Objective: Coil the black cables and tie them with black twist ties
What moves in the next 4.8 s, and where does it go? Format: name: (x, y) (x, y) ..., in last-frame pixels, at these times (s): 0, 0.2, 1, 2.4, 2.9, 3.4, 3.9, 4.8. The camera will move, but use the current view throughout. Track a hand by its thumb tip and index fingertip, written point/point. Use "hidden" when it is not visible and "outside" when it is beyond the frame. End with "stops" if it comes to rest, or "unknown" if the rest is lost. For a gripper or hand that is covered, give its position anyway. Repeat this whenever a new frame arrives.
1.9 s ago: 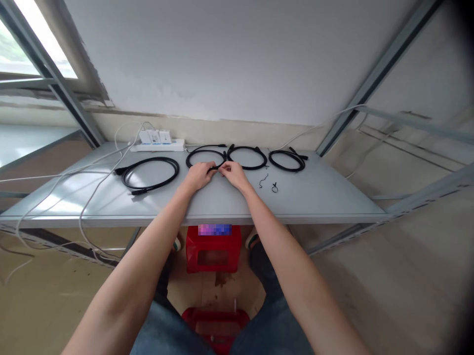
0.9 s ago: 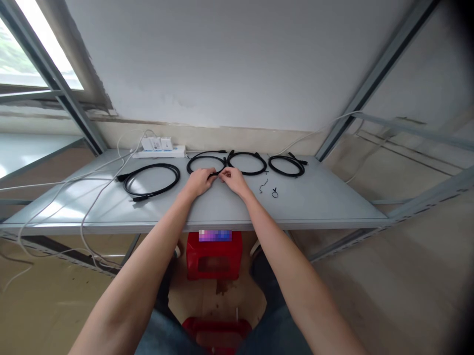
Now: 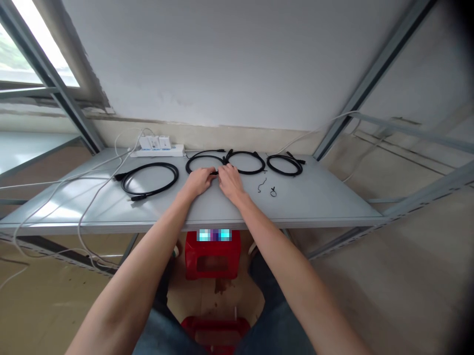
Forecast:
right hand: (221, 175)/(216, 175) (219, 173)/(217, 176) (217, 169)/(222, 174) (219, 166)/(218, 176) (215, 170)/(219, 173) (222, 178)/(215, 179) (216, 167)/(213, 172) (218, 183)/(213, 180)

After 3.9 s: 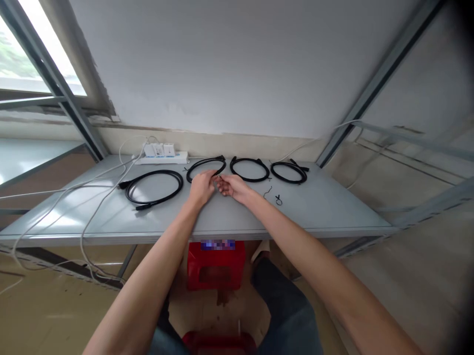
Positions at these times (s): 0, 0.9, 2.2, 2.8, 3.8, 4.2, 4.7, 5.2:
right hand: (221, 175)/(219, 181) (223, 191)/(218, 188) (221, 171)/(222, 182) (218, 179)/(225, 184) (223, 183)/(223, 184) stops

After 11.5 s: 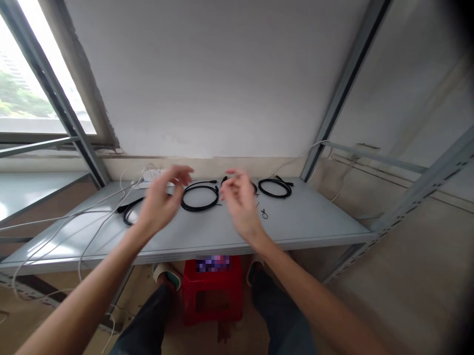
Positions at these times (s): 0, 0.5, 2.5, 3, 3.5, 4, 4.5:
black twist tie: (218, 204) (218, 204) (218, 204) (218, 204) (218, 204) (212, 195) (210, 200)
left hand: (182, 188)/(194, 177) (214, 199)/(214, 198) (210, 202)/(211, 200) stops
right hand: (219, 191)/(217, 178) (216, 192)/(217, 198) unknown

